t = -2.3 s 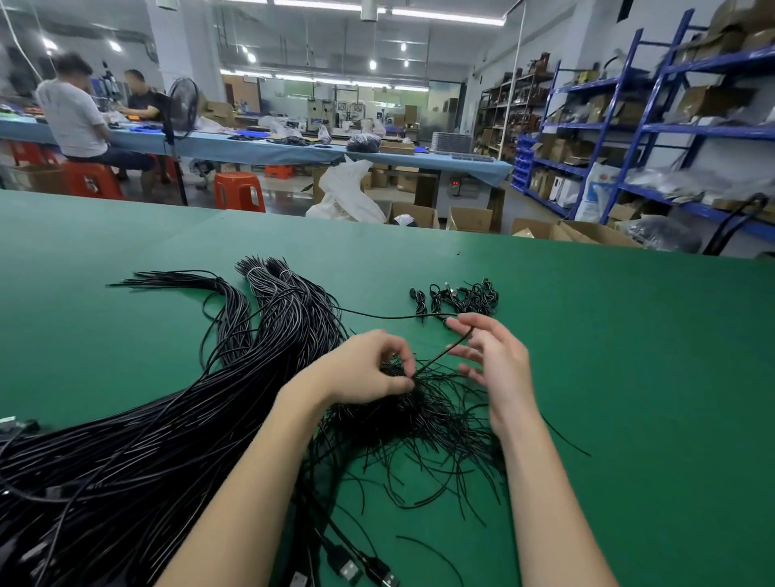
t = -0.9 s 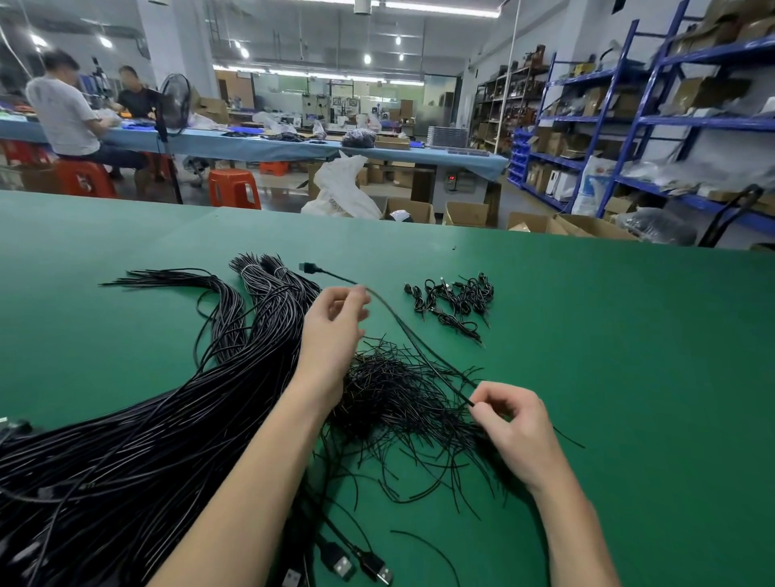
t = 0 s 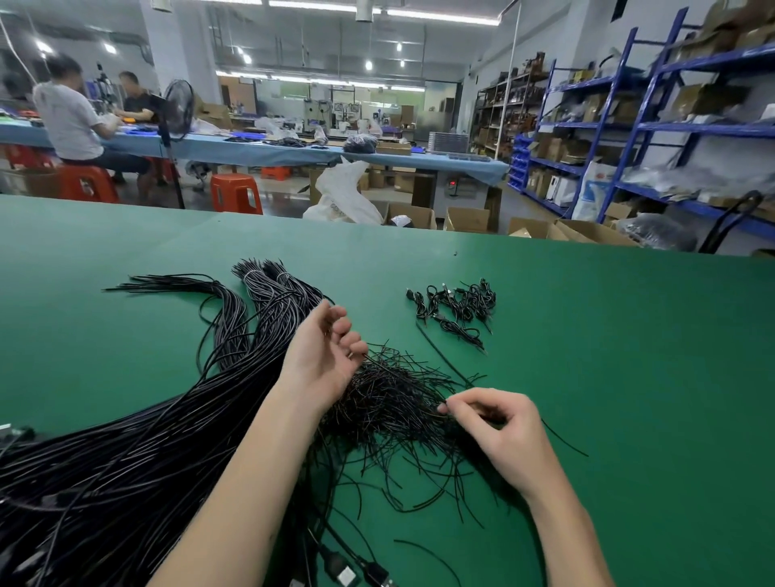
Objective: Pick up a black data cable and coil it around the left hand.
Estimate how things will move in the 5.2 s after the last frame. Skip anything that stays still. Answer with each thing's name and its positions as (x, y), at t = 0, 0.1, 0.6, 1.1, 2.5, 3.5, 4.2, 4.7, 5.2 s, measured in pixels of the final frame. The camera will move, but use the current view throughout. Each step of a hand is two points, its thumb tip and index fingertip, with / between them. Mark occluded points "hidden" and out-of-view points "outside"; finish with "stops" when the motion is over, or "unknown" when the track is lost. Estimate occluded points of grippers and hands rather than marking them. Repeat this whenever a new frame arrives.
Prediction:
black USB data cable: (394, 367) (396, 370) (385, 360) (371, 364) (392, 347) (379, 355) (391, 379) (371, 339) (378, 352)
left hand: (330, 302)/(343, 315) (318, 301)/(328, 316) (316, 277)/(367, 286) (313, 268)/(382, 271) (396, 341)/(425, 344) (391, 316)/(409, 324) (429, 340)/(445, 384) (366, 295)/(405, 302) (394, 325)/(422, 330)
right hand: (446, 399)/(439, 407) (458, 400)/(452, 410) (469, 410)/(465, 421) (463, 415)/(459, 419) (437, 353)/(430, 364) (397, 309)/(395, 326) (411, 354)/(424, 366) (386, 330)/(385, 330) (388, 350)/(424, 341)

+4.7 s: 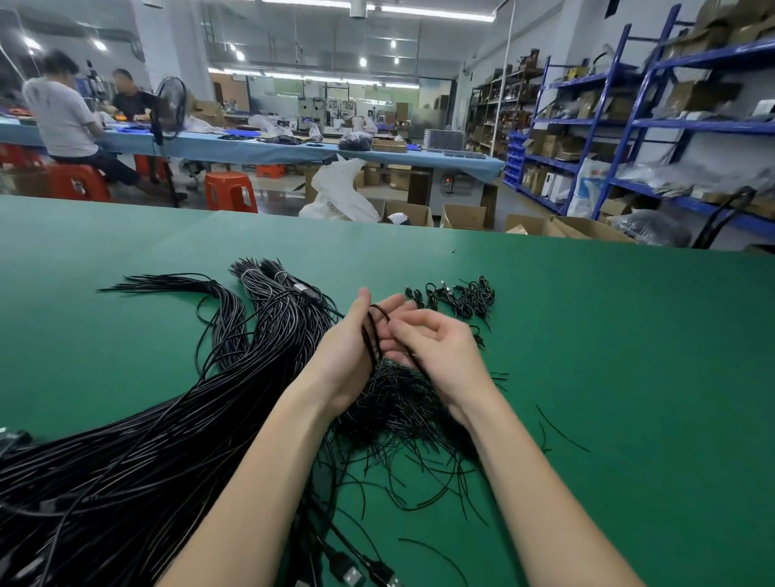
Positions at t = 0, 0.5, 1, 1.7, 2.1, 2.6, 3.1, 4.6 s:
black USB data cable: (374, 336) (381, 350) (398, 351) (421, 363) (441, 386) (435, 368) (433, 347) (428, 350)
left hand: (369, 293)/(408, 299) (397, 322)/(425, 327) (406, 313)/(436, 331) (460, 376)/(446, 401) (466, 412)/(446, 442) (466, 396)/(451, 423) (456, 343)/(446, 378) (440, 345)/(463, 349)
right hand: (389, 328)/(388, 327) (392, 347)/(427, 338) (401, 378)/(414, 366) (399, 347)/(408, 354) (422, 391)/(435, 388) (426, 381)/(427, 387) (412, 323)/(430, 343) (422, 314)/(423, 318)

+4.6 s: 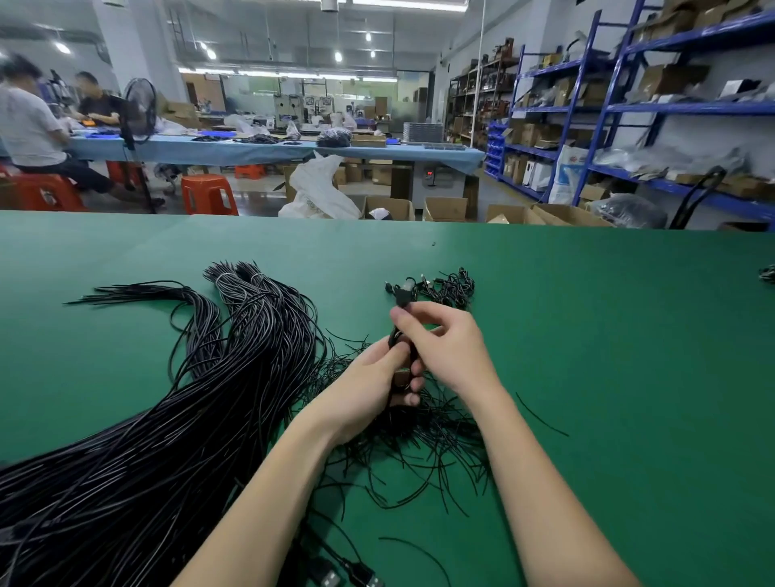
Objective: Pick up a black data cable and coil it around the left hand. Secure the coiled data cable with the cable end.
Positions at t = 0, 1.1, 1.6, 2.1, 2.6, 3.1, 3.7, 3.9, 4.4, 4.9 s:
black USB data cable: (402, 345) (385, 344) (396, 348) (420, 374) (428, 394) (420, 372) (450, 363) (452, 363) (429, 364) (402, 350)
left hand: (414, 339)/(438, 341) (386, 318)/(404, 330) (401, 322)/(419, 336) (436, 375)/(441, 395) (441, 391)/(446, 420) (434, 369)/(440, 393) (451, 371)/(458, 360) (451, 372)/(461, 386) (432, 370)/(431, 387) (402, 358)/(409, 373)
right hand: (394, 308)/(396, 312) (383, 397)/(382, 413) (396, 389)/(394, 420) (428, 367)/(427, 355) (432, 379)/(431, 383) (428, 352)/(420, 352) (432, 349)/(428, 380) (437, 348)/(423, 362) (438, 346)/(421, 366) (422, 407)/(425, 405)

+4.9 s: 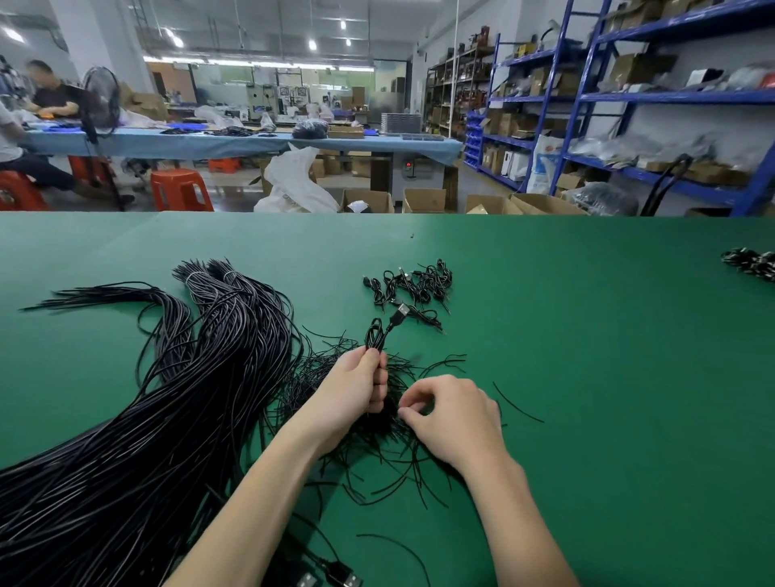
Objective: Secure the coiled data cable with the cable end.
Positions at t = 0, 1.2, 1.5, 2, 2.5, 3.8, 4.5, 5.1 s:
black USB data cable: (377, 345) (390, 350) (403, 353) (410, 350) (415, 351) (405, 360) (404, 372) (406, 350)
black twist tie: hidden (416, 357) (392, 358) (400, 353) (397, 349) (409, 363) (401, 360) (412, 348)
left hand: (377, 353)/(384, 367) (387, 357)/(390, 373) (399, 359)/(402, 377) (403, 360)/(395, 382) (398, 378)/(402, 379) (411, 356)/(412, 363) (402, 374)/(397, 369) (412, 352)/(410, 348)
right hand: (398, 401)/(402, 399) (415, 366)/(414, 364) (400, 362)/(402, 364) (400, 366)/(409, 368) (399, 357)/(403, 373) (416, 374)/(408, 363) (405, 360)/(407, 359) (419, 355)/(416, 342)

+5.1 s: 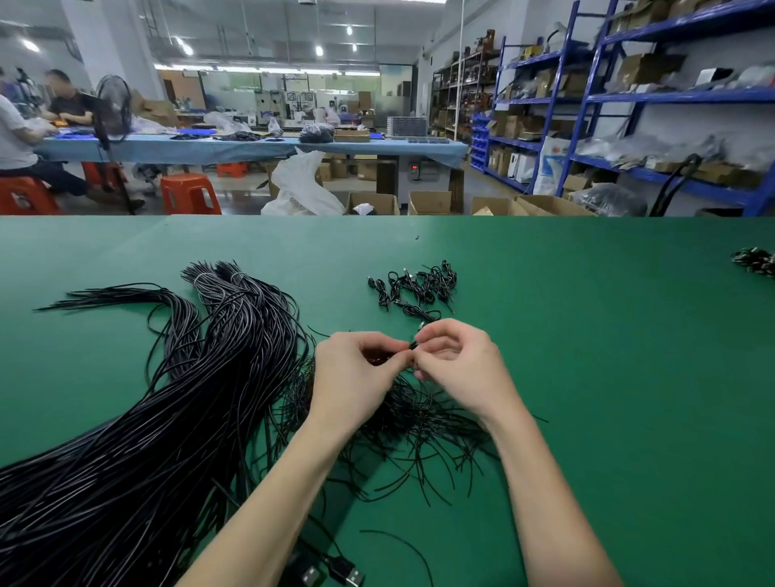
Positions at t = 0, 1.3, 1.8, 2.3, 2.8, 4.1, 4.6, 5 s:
black USB data cable: (406, 350) (402, 364) (411, 350) (400, 347) (400, 356) (402, 352) (378, 351) (391, 339)
black twist tie: (412, 349) (403, 357) (414, 356) (405, 351) (403, 359) (404, 364) (384, 358) (398, 342)
left hand: (412, 353)/(409, 349) (406, 364)/(416, 366) (418, 361)/(411, 352) (406, 351)/(401, 350) (411, 363)/(415, 364) (402, 361)/(397, 358) (387, 353)/(393, 354) (397, 343)/(392, 342)
right hand: (419, 355)/(416, 342) (401, 359)/(407, 347) (414, 359)/(412, 358) (415, 353)/(406, 352) (405, 357)/(410, 356) (403, 367)/(403, 375) (389, 356)/(394, 351) (406, 332)/(400, 350)

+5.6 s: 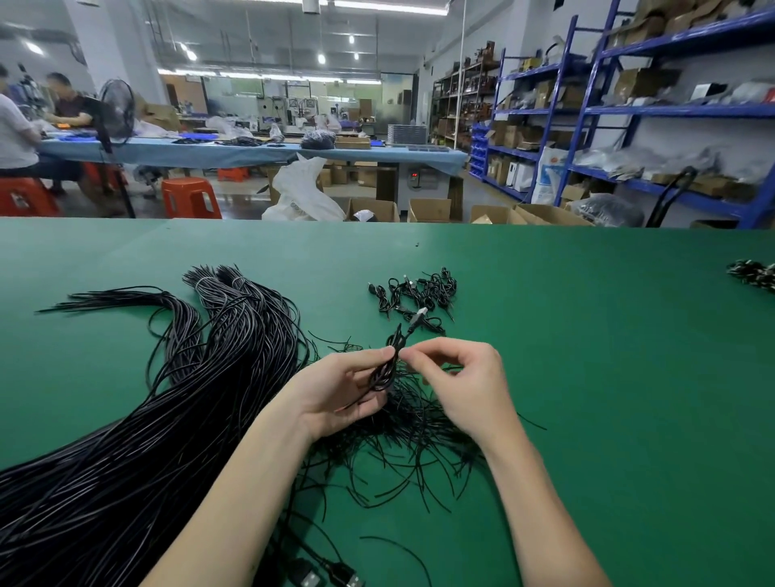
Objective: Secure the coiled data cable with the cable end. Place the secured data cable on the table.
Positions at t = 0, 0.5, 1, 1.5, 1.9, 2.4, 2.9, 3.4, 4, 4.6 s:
black USB data cable: (390, 357) (381, 352) (397, 347) (386, 345) (393, 343) (394, 348) (385, 346) (422, 336) (429, 320) (433, 315)
black twist tie: (397, 353) (390, 350) (403, 347) (394, 339) (400, 348) (402, 350) (390, 350) (425, 337) hidden hidden
left hand: (402, 356)/(399, 359) (390, 353)/(389, 357) (395, 349)/(395, 344) (393, 343)/(390, 346) (396, 345)/(393, 341) (401, 347)/(401, 344) (389, 344)/(384, 345) (393, 364)/(396, 358) (395, 370)/(400, 368) (396, 372)/(400, 370)
right hand: (403, 350)/(402, 359) (402, 362)/(396, 352) (403, 348)/(402, 354) (403, 344)/(401, 340) (398, 356)/(399, 362) (402, 363)/(404, 369) (380, 364)/(389, 344) (428, 346)/(432, 332) (431, 335)/(437, 316) (425, 334)/(421, 320)

